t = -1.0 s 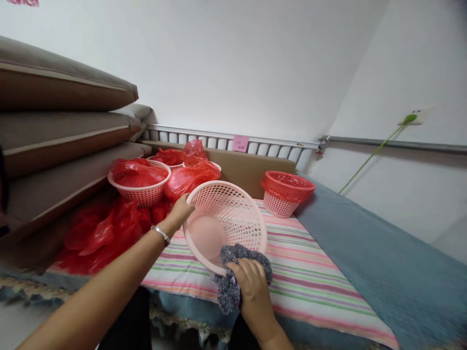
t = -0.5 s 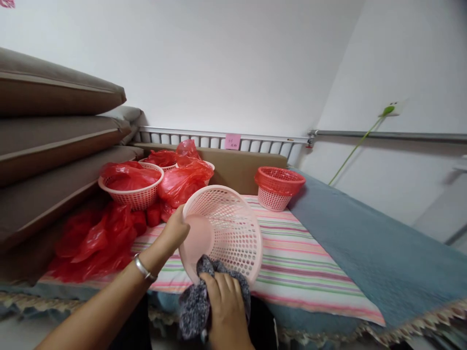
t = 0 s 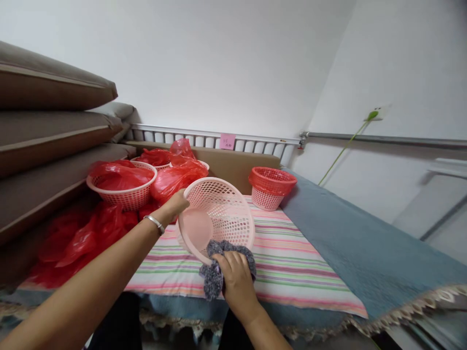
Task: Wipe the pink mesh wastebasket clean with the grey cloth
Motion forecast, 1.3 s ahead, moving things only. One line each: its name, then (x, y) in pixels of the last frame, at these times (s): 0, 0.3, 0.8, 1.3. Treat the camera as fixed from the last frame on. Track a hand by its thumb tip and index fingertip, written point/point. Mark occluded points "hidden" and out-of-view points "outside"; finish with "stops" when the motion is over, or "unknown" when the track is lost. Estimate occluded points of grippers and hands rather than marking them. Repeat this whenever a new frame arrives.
pink mesh wastebasket: (216, 220) (222, 235) (217, 223) (219, 237)
grey knitted cloth: (223, 265) (203, 286) (230, 271) (209, 292)
left hand: (190, 208)/(200, 197) (189, 222)/(195, 205) (191, 206)/(198, 199) (182, 233)/(186, 210)
right hand: (224, 269)/(214, 257) (208, 284)/(198, 262) (233, 272)/(221, 258) (207, 289)/(198, 279)

